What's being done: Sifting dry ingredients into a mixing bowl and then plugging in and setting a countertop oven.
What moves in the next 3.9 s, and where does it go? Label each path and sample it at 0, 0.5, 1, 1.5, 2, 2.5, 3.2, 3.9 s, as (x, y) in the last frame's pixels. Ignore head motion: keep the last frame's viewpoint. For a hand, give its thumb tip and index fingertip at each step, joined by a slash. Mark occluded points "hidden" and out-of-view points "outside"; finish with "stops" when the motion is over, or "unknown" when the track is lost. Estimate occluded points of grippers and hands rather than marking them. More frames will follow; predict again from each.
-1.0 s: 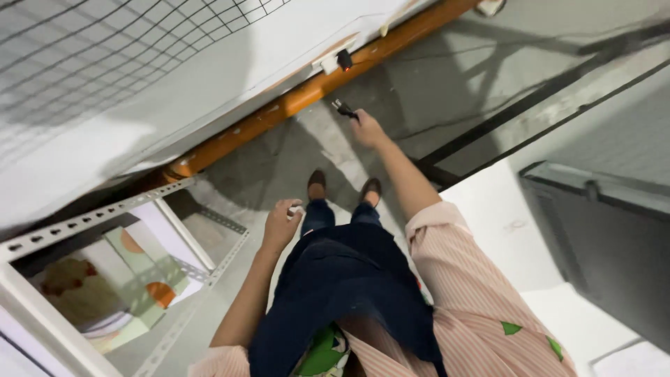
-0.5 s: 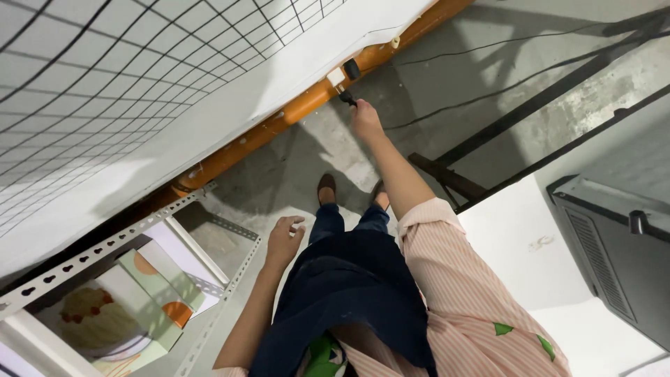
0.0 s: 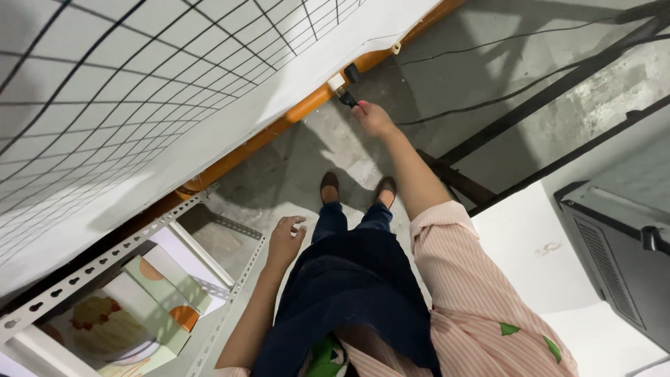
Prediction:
black power plug with cord: (348, 99) (347, 103) (345, 113) (346, 109) (345, 123) (353, 135) (338, 101) (335, 97)
left hand: (304, 227)/(303, 219) (305, 224)/(305, 215) (308, 224)/(307, 216) (310, 228)/(310, 219) (318, 214)/(316, 205) (361, 137)/(355, 145) (328, 146)/(332, 149) (322, 165)/(325, 165)
right hand: (353, 108)/(357, 113) (353, 110)/(356, 112) (349, 124)/(356, 117) (357, 115)/(358, 110) (357, 128)/(358, 124) (367, 143)/(363, 139) (339, 116)/(348, 116) (335, 109)/(344, 110)

